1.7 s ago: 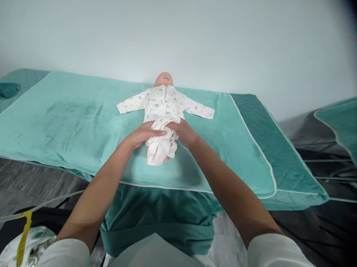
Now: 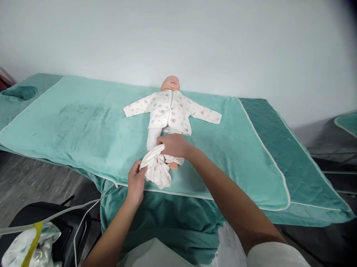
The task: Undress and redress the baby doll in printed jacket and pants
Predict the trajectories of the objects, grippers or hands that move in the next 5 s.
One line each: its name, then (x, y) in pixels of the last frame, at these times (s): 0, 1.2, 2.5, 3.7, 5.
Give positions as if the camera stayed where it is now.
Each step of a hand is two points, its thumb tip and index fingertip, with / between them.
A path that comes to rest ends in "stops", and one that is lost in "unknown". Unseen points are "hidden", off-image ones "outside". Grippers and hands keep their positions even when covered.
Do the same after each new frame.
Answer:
white printed baby pants: (159, 165) (159, 145) (163, 147) (168, 142) (169, 139)
left hand: (149, 164)/(148, 163) (151, 123)/(150, 127) (147, 130)/(146, 130) (152, 126)/(153, 125) (149, 117)/(149, 115)
right hand: (161, 151)/(162, 149) (165, 133)/(166, 132) (190, 135)/(193, 136) (182, 125)/(183, 125) (186, 122)/(185, 120)

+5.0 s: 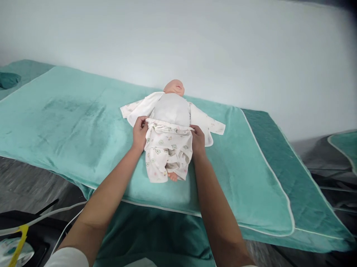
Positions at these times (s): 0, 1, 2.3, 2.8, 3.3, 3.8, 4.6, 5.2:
white printed baby pants: (168, 148) (166, 144) (166, 140) (168, 136) stops
left hand: (148, 123)/(149, 120) (154, 116)/(156, 115) (157, 114)/(155, 116) (156, 111)/(161, 114) (155, 105)/(161, 111) (156, 108)/(155, 109) (153, 106)/(153, 110) (152, 103)/(150, 107)
right hand: (189, 131)/(188, 129) (187, 124)/(188, 121) (181, 126)/(182, 125) (180, 115)/(183, 118) (187, 115)/(185, 116) (186, 110)/(187, 112) (179, 99)/(183, 103) (179, 98)/(181, 104)

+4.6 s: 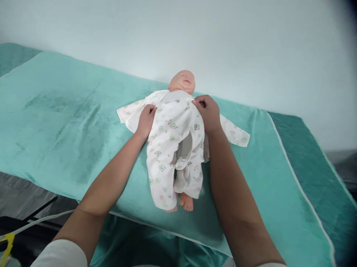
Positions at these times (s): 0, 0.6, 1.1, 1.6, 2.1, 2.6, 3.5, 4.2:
left hand: (157, 108)/(157, 112) (156, 103)/(153, 108) (158, 105)/(159, 107) (155, 95)/(155, 100) (158, 106)/(165, 98) (148, 128)/(152, 125) (160, 202)/(158, 197) (158, 208)/(161, 205)
right hand: (192, 99)/(196, 104) (193, 98)/(194, 105) (192, 100)/(194, 107) (195, 96)/(201, 107) (194, 106)/(190, 101) (195, 132)/(193, 133) (165, 197)/(161, 199) (189, 199)/(191, 190)

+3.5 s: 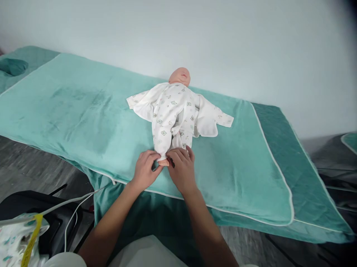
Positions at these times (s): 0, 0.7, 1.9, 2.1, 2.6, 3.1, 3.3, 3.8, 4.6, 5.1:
left hand: (163, 163)/(162, 158) (162, 165)/(164, 159) (174, 165)/(178, 166) (175, 164)/(179, 166) (181, 168)/(182, 169) (184, 170)/(181, 173) (179, 167)/(178, 171) (172, 161)/(167, 162) (164, 165)/(169, 165) (165, 168)/(167, 166)
right hand: (167, 159)/(164, 159) (185, 163)/(187, 156) (180, 135)/(177, 133) (177, 129)/(177, 133) (179, 128)/(176, 129) (181, 121)/(184, 119) (181, 115)/(186, 115) (179, 114)/(179, 116) (177, 116)/(178, 109) (182, 116)/(183, 109)

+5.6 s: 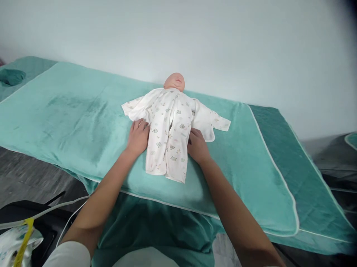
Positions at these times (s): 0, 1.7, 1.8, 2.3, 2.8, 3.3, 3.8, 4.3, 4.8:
left hand: (148, 132)/(151, 128) (146, 129)/(149, 134) (145, 130)/(149, 135) (146, 131)/(148, 136) (135, 130)/(140, 130) (140, 124)/(138, 117) (142, 125)/(144, 117) (159, 136)/(168, 132) (152, 132)/(156, 129)
right hand: (186, 139)/(180, 134) (179, 137)/(178, 132) (184, 141)/(182, 140) (195, 147)/(191, 145) (213, 141)/(212, 137) (207, 121)/(212, 122) (177, 136)/(178, 137) (179, 125)/(179, 126) (175, 117)/(174, 109)

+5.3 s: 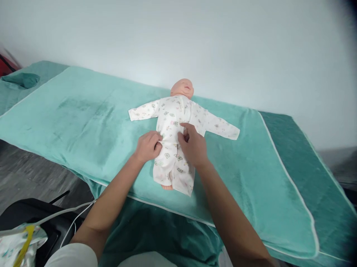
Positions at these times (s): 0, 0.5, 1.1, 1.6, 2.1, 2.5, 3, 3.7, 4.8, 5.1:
left hand: (156, 142)/(161, 142) (157, 143)/(162, 143) (162, 139)/(161, 141) (161, 138)/(160, 141) (161, 137)/(158, 142) (160, 136)/(158, 139) (157, 132)/(155, 138) (168, 182)/(167, 171) (165, 177)/(164, 171) (156, 179)/(157, 173)
right hand: (180, 134)/(179, 126) (179, 134)/(175, 132) (186, 102)/(191, 104) (184, 93)/(187, 96) (182, 142)/(185, 131) (190, 138)/(187, 138) (165, 188)/(166, 179) (173, 174)/(173, 178) (195, 179)/(193, 177) (183, 194)/(181, 196)

